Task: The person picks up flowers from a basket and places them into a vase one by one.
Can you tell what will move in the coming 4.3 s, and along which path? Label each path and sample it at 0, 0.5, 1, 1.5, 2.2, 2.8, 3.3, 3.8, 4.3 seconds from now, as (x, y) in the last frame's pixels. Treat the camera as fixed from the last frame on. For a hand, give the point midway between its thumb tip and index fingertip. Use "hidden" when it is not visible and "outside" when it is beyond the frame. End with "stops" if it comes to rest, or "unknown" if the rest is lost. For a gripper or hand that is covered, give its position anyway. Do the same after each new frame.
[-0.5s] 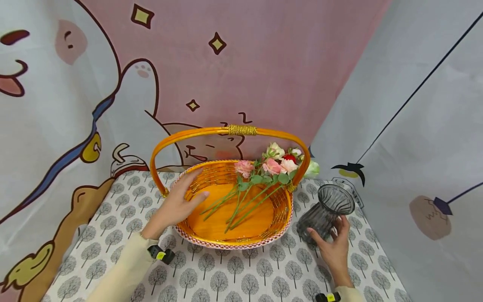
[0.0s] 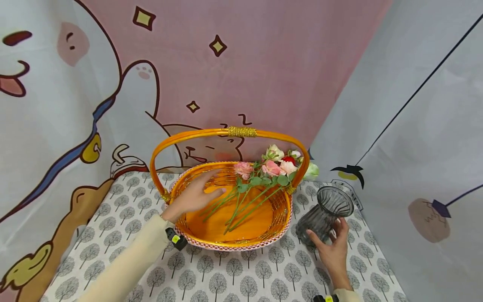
coral pink rose sprig: (252, 179) (252, 179) (252, 179) (253, 178) (253, 174) (251, 170) (255, 174) (273, 179) (302, 177)
left hand: (230, 180) (240, 190) (243, 202) (245, 203) (240, 193) (235, 191) (236, 196) (251, 202) (277, 200)

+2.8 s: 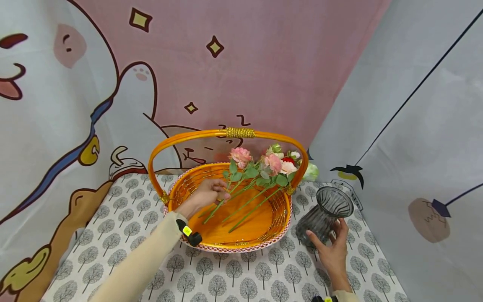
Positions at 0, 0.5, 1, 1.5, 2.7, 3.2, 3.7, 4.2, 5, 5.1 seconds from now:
coral pink rose sprig: (250, 171) (254, 175) (272, 180) (301, 178) (351, 151) (359, 140) (350, 147) (350, 160) (338, 169) (336, 171)
left hand: (234, 192) (235, 198) (250, 203) (276, 201) (326, 179) (338, 168) (335, 173) (334, 183) (323, 195) (323, 196)
right hand: (330, 223) (331, 223) (329, 224) (327, 227) (318, 224) stops

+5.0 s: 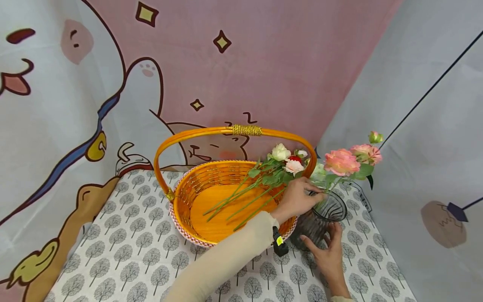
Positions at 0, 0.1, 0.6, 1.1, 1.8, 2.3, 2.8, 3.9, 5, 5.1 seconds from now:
coral pink rose sprig: (347, 169) (346, 171) (333, 193) stops
left hand: (331, 196) (331, 197) (320, 192) (305, 187) (268, 176) (250, 182) (248, 184) (247, 181) (249, 189) (249, 190)

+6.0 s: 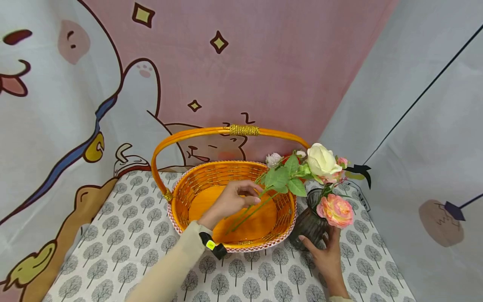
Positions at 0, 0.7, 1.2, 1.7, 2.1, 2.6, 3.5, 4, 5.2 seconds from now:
cream white rose: (288, 177) (313, 171) (330, 158) (352, 136) (372, 120) (369, 120) (373, 128) (368, 153) (351, 173)
left hand: (268, 197) (289, 192) (303, 180) (324, 163) (342, 152) (344, 152) (348, 162) (345, 181) (330, 191)

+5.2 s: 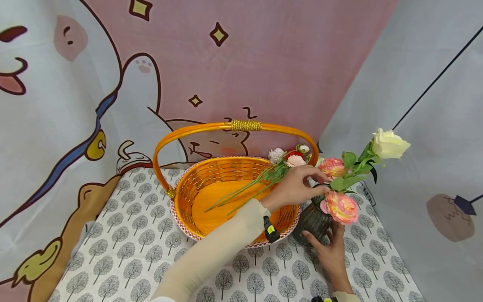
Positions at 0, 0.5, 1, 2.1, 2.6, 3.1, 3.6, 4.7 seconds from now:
pale pink flower with bud: (269, 167) (269, 167) (269, 167) (269, 167) (273, 166) (272, 162) (276, 156) (276, 167)
left hand: (335, 187) (319, 187) (291, 181) (258, 183) (256, 185) (256, 181) (256, 178) (244, 187)

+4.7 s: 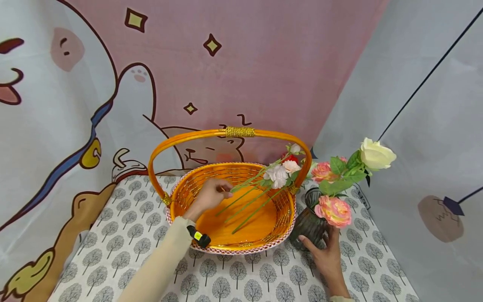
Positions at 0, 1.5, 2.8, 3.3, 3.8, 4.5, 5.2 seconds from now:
pale pink flower with bud: (264, 174) (316, 155) (359, 100) (356, 101) (352, 92) (341, 123) (347, 150)
left hand: (239, 193) (285, 185) (336, 147) (337, 146) (336, 142) (333, 164) (332, 190)

